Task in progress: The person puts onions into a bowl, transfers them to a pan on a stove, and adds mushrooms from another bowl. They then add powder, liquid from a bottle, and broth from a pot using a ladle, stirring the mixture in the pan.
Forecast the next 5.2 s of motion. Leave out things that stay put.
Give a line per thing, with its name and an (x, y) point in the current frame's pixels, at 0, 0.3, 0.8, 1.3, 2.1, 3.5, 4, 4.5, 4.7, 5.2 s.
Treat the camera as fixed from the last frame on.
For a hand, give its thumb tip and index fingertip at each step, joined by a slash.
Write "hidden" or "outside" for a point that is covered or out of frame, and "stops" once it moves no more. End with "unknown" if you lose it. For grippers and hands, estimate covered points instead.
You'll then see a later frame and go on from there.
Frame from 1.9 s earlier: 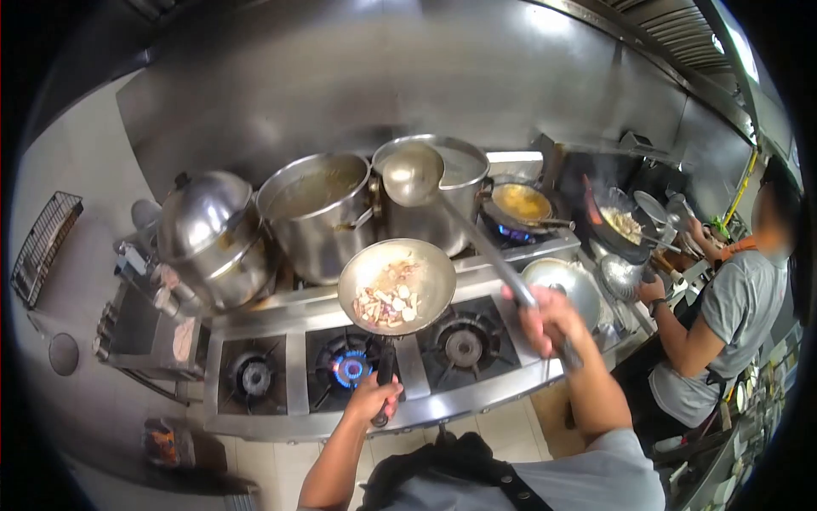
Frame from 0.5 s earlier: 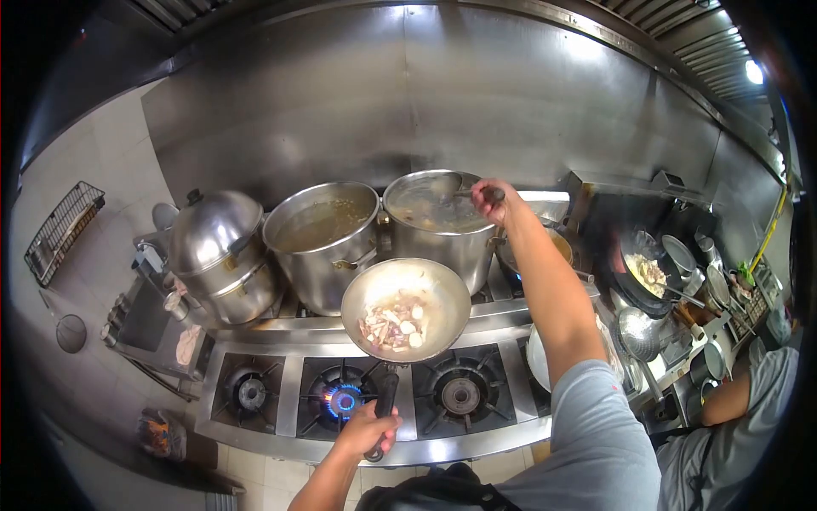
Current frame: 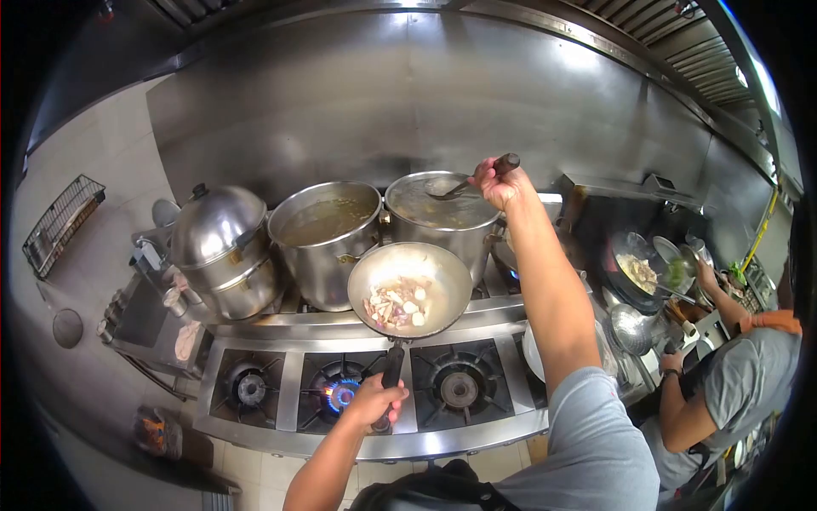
frying pan with black handle: (408, 291) (409, 284) (380, 321) (335, 389) stops
long-handled steel ladle: (442, 190) (430, 198) (343, 340) (297, 408) (335, 287) hidden hidden hidden (269, 298) (273, 424)
left hand: (406, 390)/(400, 385) (402, 380)/(395, 376) (359, 424)/(353, 418) (339, 467)/(335, 464) (341, 461)/(341, 456) unknown
right hand: (487, 155)/(470, 171) (494, 175)/(472, 191) (416, 413)/(405, 404) outside/(376, 501) (434, 432)/(416, 406) unknown

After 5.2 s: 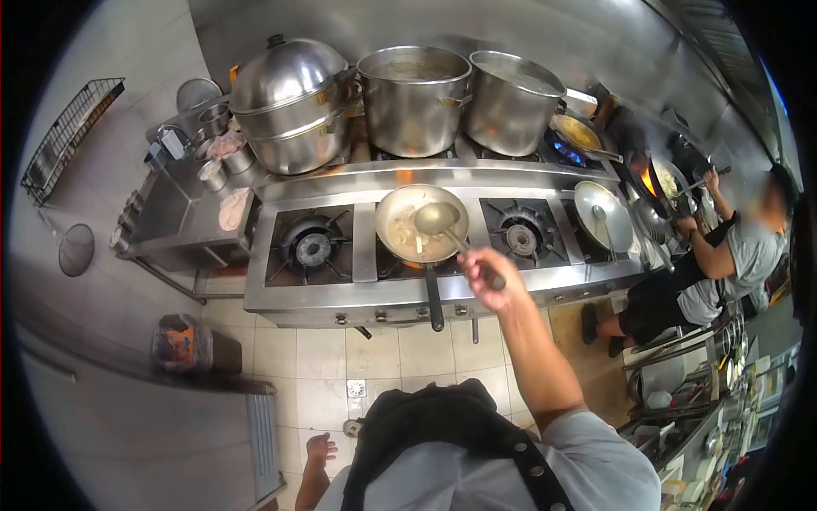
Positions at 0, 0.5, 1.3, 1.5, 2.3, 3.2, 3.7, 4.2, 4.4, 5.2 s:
long-handled steel ladle: (437, 218) (445, 159) (430, 197) (433, 182) (388, 225) (504, 201) (519, 454) outside outside outside
left hand: (326, 431)/(328, 434) (322, 431)/(325, 435) (390, 341)/(389, 342) (398, 336)/(397, 338) (315, 335)/(318, 336) (420, 395)/(442, 385) (433, 460)/(436, 461) outside outside outside
right hand: (475, 250)/(473, 255) (487, 315)/(492, 290) (487, 298)/(488, 281) (498, 296)/(499, 278) (423, 341)/(428, 330) (405, 413)/(418, 396) outside unknown

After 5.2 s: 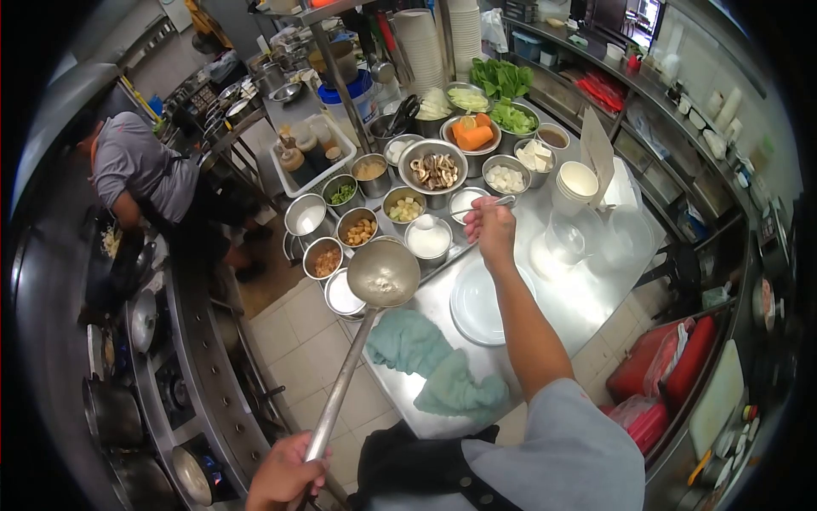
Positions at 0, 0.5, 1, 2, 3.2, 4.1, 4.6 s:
long-handled steel ladle: (383, 273) (388, 268) (395, 261) (266, 324) (285, 326) (323, 293) (444, 242)
small metal spoon: (449, 215) (450, 227) (453, 216) (404, 245) (401, 247) (411, 234) (508, 193)
left hand: (325, 464)/(328, 453) (322, 465)/(325, 453) (325, 449)/(330, 440) (272, 495)/(278, 488) (286, 506)/(290, 491) (295, 477)/(296, 467) (340, 429)/(347, 415)
right hand: (486, 195)/(472, 204) (472, 209)/(462, 218) (492, 196)/(477, 204) (418, 231)/(414, 238) (419, 225)/(415, 233) (443, 212)/(431, 220) (527, 179)/(518, 183)

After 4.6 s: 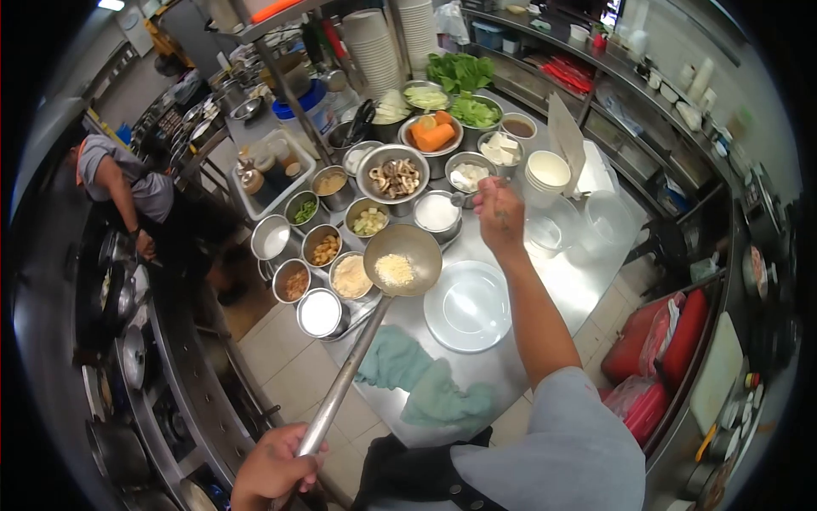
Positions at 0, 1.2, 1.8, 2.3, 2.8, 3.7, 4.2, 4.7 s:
long-handled steel ladle: (402, 261) (433, 251) (435, 246) (433, 244) (433, 243) (179, 387) (153, 304) (157, 243)
small metal spoon: (470, 197) (494, 183) (476, 179) (491, 181) (446, 209) hidden hidden hidden
left hand: (319, 461)/(324, 447) (352, 431)/(356, 423) (350, 432)/(356, 421) (354, 426)/(357, 418) (346, 440)/(352, 429) (211, 494)/(215, 491) (170, 427)/(173, 421) (154, 355)/(158, 351)
right hand: (489, 179)/(480, 184) (502, 170)/(490, 180) (477, 175)/(469, 184) (498, 168)/(486, 177) (462, 191)/(454, 195) (381, 212)/(417, 201) (232, 210)/(254, 185) (221, 199)/(223, 176)

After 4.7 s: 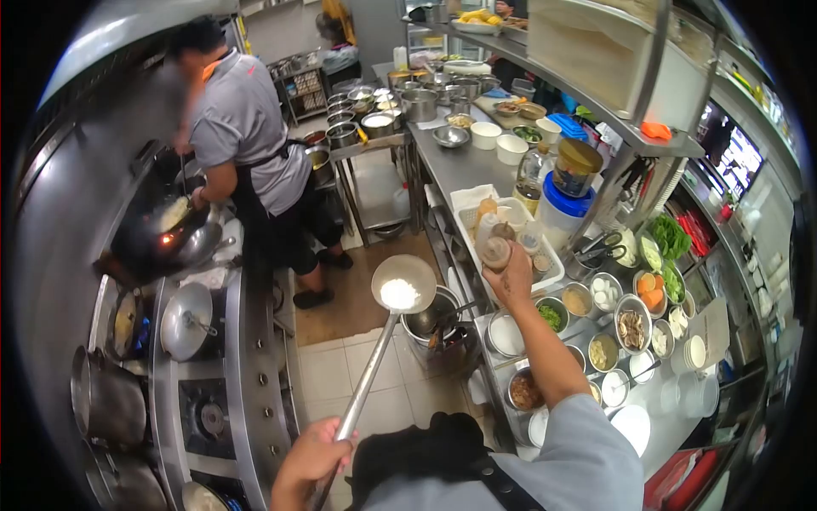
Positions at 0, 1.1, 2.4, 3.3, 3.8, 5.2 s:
long-handled steel ladle: (403, 285) (345, 284) (365, 296) (405, 287) (438, 264) (282, 424)
translucent squeeze bottle of brown sauce: (495, 252) (435, 280) (449, 281) (500, 264) (509, 252) (508, 268)
squeeze bottle of dark sauce: (503, 234) (503, 234) (503, 234) (503, 234) hidden (417, 271)
left hand: (349, 442)/(355, 436) (306, 389)/(307, 389) (324, 400)/(325, 399) (343, 392)/(346, 390) (355, 382)/(361, 379) outside
right hand: (488, 265)/(507, 244) (396, 280)/(391, 268) (417, 286)/(417, 279) (465, 269)/(462, 262) (498, 265)/(512, 237) (384, 329)/(398, 266)

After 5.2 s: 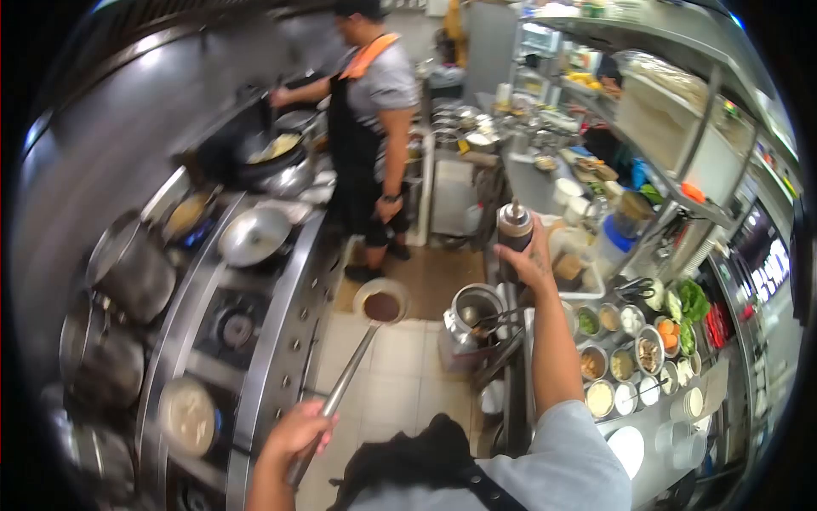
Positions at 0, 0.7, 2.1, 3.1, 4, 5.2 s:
long-handled steel ladle: (380, 303) (315, 395) (406, 256) (156, 395) (156, 430) (147, 414)
squeeze bottle of dark sauce: (514, 233) (418, 367) (569, 232) hidden hidden hidden
left hand: (334, 420)/(334, 421) (297, 483)/(292, 487) (366, 372)/(371, 372) (219, 440)/(224, 443) (126, 499)/(113, 487) outside
right hand: (498, 247)/(521, 207) (391, 365)/(386, 357) (564, 226)/(586, 210) (228, 459)/(232, 461) (214, 453)/(215, 452) (219, 455)/(218, 453)

